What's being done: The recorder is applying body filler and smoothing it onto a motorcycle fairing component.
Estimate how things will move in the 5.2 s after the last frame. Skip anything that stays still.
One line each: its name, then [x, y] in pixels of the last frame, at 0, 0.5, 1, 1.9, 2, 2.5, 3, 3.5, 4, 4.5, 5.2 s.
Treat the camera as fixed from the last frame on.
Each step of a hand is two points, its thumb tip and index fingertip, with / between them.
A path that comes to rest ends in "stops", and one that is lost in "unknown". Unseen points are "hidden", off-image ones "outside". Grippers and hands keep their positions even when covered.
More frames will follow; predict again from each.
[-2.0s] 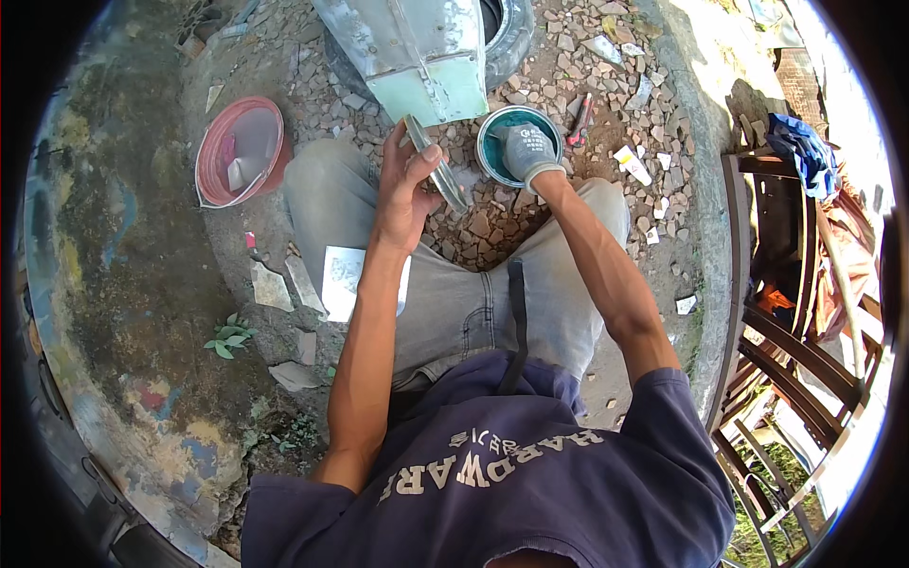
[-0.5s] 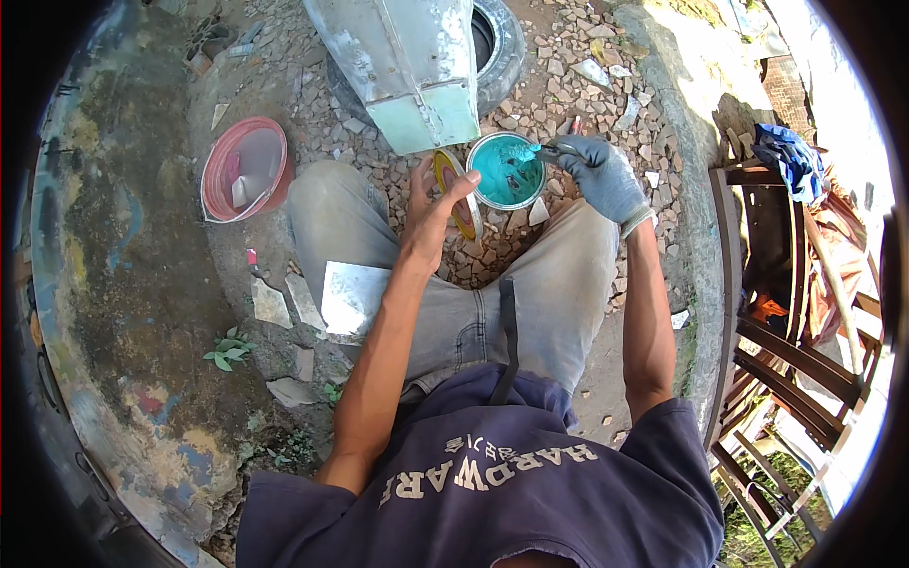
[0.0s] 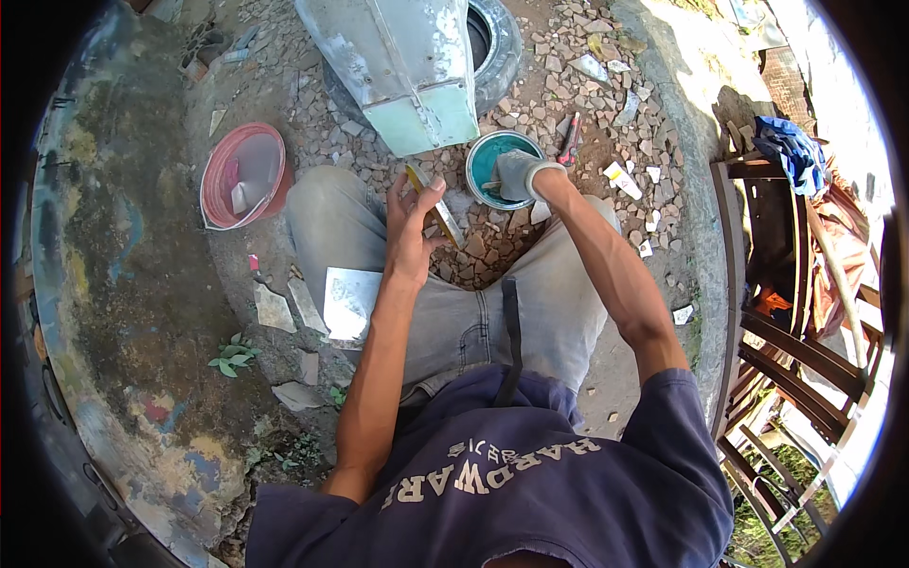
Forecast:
round yellow can lid: [435, 203] [434, 202] [457, 204] [507, 164] [509, 163] [514, 170] [513, 181] stops
small stained metal scraper: [493, 183] [506, 167] [543, 146] [617, 129] [618, 132] [616, 136] [586, 135] [581, 146] [552, 174] [545, 197] [563, 182]
wide shiny metal scraper: [352, 305] [352, 305] [352, 305] [352, 305] [352, 305] [352, 305] [360, 312] [469, 261] [500, 239] [470, 261] [487, 230]
left hand: [440, 188]/[414, 177] [438, 188]/[415, 176] [471, 179]/[443, 177] [550, 192]/[535, 135] [551, 191]/[536, 137] [530, 208]/[509, 155] [379, 311]/[325, 296] [452, 185]/[470, 172] [462, 168]/[473, 165] [443, 156]/[463, 177] [441, 164]/[454, 162]
right hand: [498, 186]/[500, 182] [512, 171]/[514, 168] [563, 150]/[544, 140] [640, 145]/[632, 133] [641, 147]/[633, 135] [640, 157]/[632, 142] [617, 161]/[608, 138] [610, 191]/[609, 155] [581, 231]/[579, 206] [582, 246]/[575, 220] [596, 229]/[588, 205]

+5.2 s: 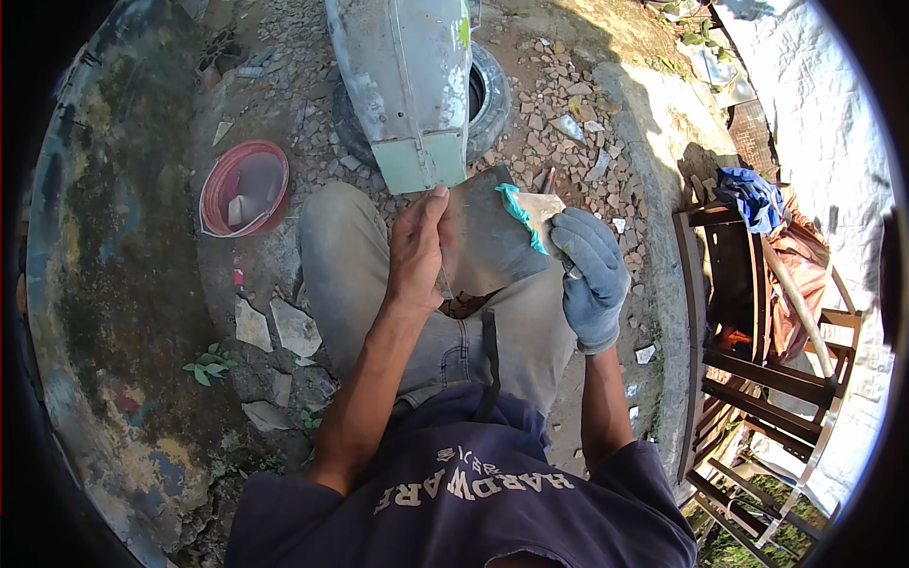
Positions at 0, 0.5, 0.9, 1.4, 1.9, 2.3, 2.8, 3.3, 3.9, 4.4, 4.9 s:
small stained metal scraper: [540, 217] [547, 218] [519, 205] [520, 248] [510, 213] [526, 182] [510, 221] [520, 197] [510, 248] [508, 217] [549, 192]
wide shiny metal scraper: [490, 234] [477, 219] [465, 237] [439, 226] [449, 218] [465, 224] [470, 218] [457, 234] [438, 222] [457, 233] [475, 229]
left hand: [438, 198]/[449, 198] [426, 184]/[442, 188] [443, 195]/[470, 196] [427, 190]/[442, 196] [419, 195]/[440, 195] [419, 205]/[438, 200] [429, 199]/[450, 197] [433, 198]/[451, 200] [423, 198]/[436, 207] [429, 205]/[450, 201] [422, 214]/[440, 212]
right hand: [565, 256]/[559, 237] [575, 259]/[564, 236] [553, 210]/[530, 184] [538, 248]/[519, 233] [532, 227]/[526, 207] [537, 218]/[538, 192] [514, 246]/[508, 216] [551, 205]/[533, 189] [535, 247]/[518, 239] [536, 222]/[525, 206] [553, 234]/[554, 214]

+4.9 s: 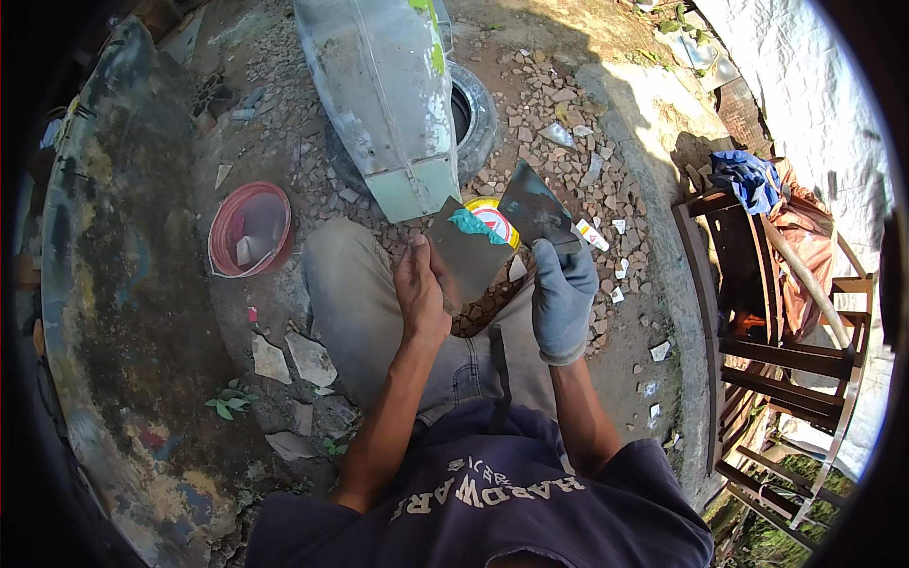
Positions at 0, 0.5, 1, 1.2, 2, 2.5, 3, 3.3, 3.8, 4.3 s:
small stained metal scraper: [535, 206] [499, 234] [519, 235] [529, 237] [487, 232] [483, 252] [527, 249] [507, 216] [496, 216] [496, 216]
wide shiny metal scraper: [467, 251] [464, 246] [447, 237] [466, 255] [452, 261] [451, 287] [403, 250] [407, 245] [394, 255] [385, 266]
white and yellow hardener tube: [592, 236] [592, 236] [592, 236] [592, 236] [592, 236] [592, 236] [592, 236] [592, 236] [592, 236] [572, 232]
left hand: [418, 241]/[435, 238] [420, 232]/[442, 239] [406, 225]/[424, 225] [422, 243]/[438, 242] [423, 237]/[440, 232] [432, 242]/[453, 231] [377, 233]/[395, 225] [364, 242]/[381, 232] [366, 269]/[367, 249] [361, 296]/[346, 275]
right hand: [542, 247]/[542, 227] [507, 272]/[506, 243] [527, 260]/[523, 234] [525, 257]/[524, 228] [520, 283]/[504, 245] [500, 244]/[479, 236] [549, 253]/[528, 247] [518, 228]/[513, 222] [573, 243]/[576, 235] [574, 230]/[574, 227]

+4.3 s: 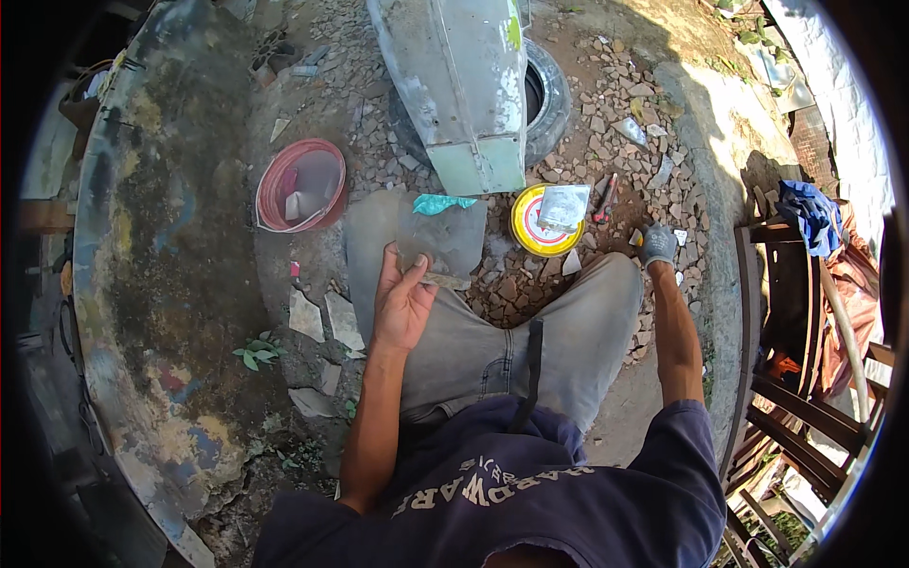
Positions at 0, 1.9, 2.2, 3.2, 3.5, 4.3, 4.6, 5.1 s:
wide shiny metal scraper: [447, 239] [462, 221] [461, 220] [487, 249] [491, 257] [504, 253] stops
white and yellow hardener tube: [642, 239] [484, 321] [482, 317] [539, 263] [538, 264] [555, 266] stops
small white tube cap: hidden hidden hidden [480, 320] [485, 322] [495, 325] stops
left hand: [418, 265]/[405, 241] [458, 252]/[449, 249] [455, 255]/[443, 248] [471, 275]/[460, 266] [477, 279]/[467, 269] [490, 281]/[475, 262] stops
right hand: [644, 237]/[643, 234] [500, 332]/[501, 306] [500, 326]/[497, 294] [531, 259]/[543, 265] [531, 256]/[545, 266] [541, 251]/[548, 259] stops

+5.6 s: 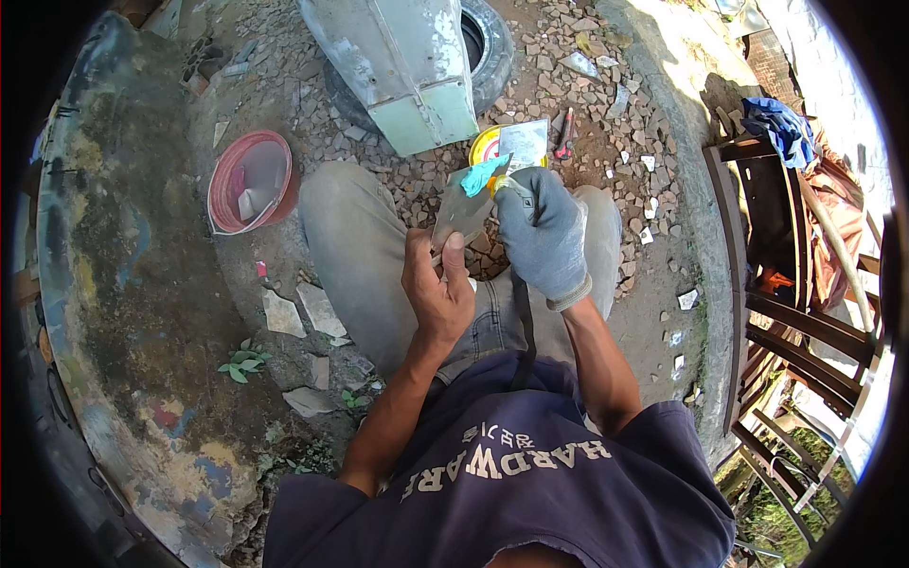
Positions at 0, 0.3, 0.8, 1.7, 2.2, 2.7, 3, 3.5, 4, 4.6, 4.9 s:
wide shiny metal scraper: [466, 203] [465, 201] [466, 206] [475, 206] [463, 202] [472, 206] [481, 210] stops
white and yellow hardener tube: [514, 190] [517, 192] [513, 193] [528, 197] [518, 201] [523, 207] [520, 199] stops
left hand: [457, 240]/[436, 222] [456, 240]/[438, 225] [461, 242]/[444, 228] [466, 244]/[456, 235] [452, 239]/[434, 228] [459, 242]/[451, 235] [468, 244]/[459, 237] [471, 245]/[463, 237] stops
right hand: [508, 188]/[512, 200] [513, 192]/[514, 200] [504, 196]/[509, 202] [518, 196]/[517, 208] [517, 206]/[525, 206] [526, 212]/[528, 205] [522, 209]/[528, 208] [519, 209]/[530, 217] [521, 210]/[532, 219] [527, 207]/[529, 219] [528, 206]/[527, 213]

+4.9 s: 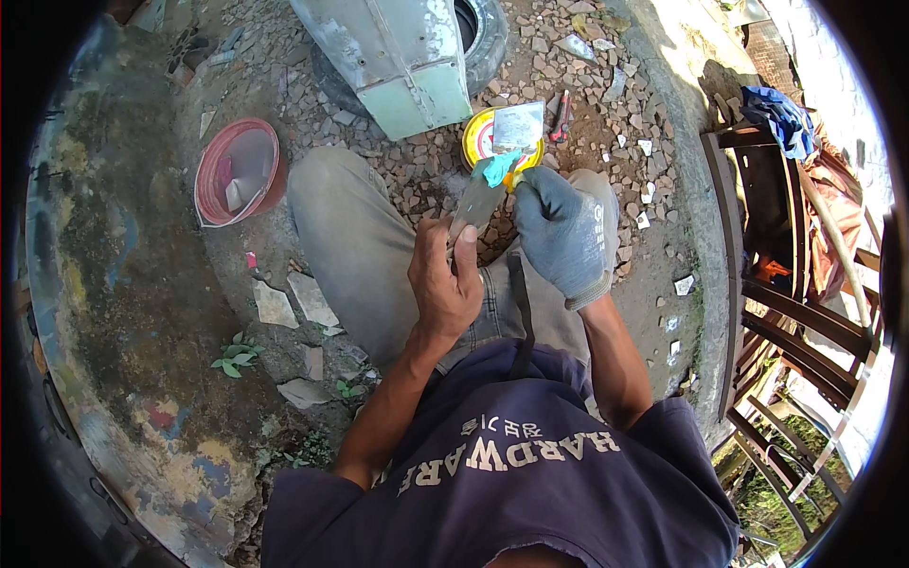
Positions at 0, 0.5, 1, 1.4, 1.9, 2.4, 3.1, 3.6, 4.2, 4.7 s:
wide shiny metal scraper: [480, 197] [483, 197] [480, 197] [491, 199] [503, 194] [508, 193] [496, 193] [497, 196] [479, 194] [469, 191]
white and yellow hardener tube: [517, 182] [520, 181] [529, 194] [528, 190] [533, 183] [538, 175] [551, 224] [543, 226] [545, 233] [533, 223]
left hand: [473, 232]/[461, 228] [473, 233]/[464, 231] [470, 230]/[461, 226] [480, 235]/[473, 230] [499, 233]/[482, 225] [503, 230]/[488, 225] [489, 228]/[475, 226] [488, 232]/[478, 228] [473, 226]/[458, 222] [463, 221]/[450, 221]
right hand: [525, 191]/[523, 198] [526, 190]/[527, 193] [538, 201]/[535, 195] [539, 206]/[544, 198] [531, 201]/[540, 187] [549, 188]/[553, 187] [554, 210]/[544, 198] [552, 213]/[545, 203] [536, 227]/[527, 202] [531, 236]/[523, 227]

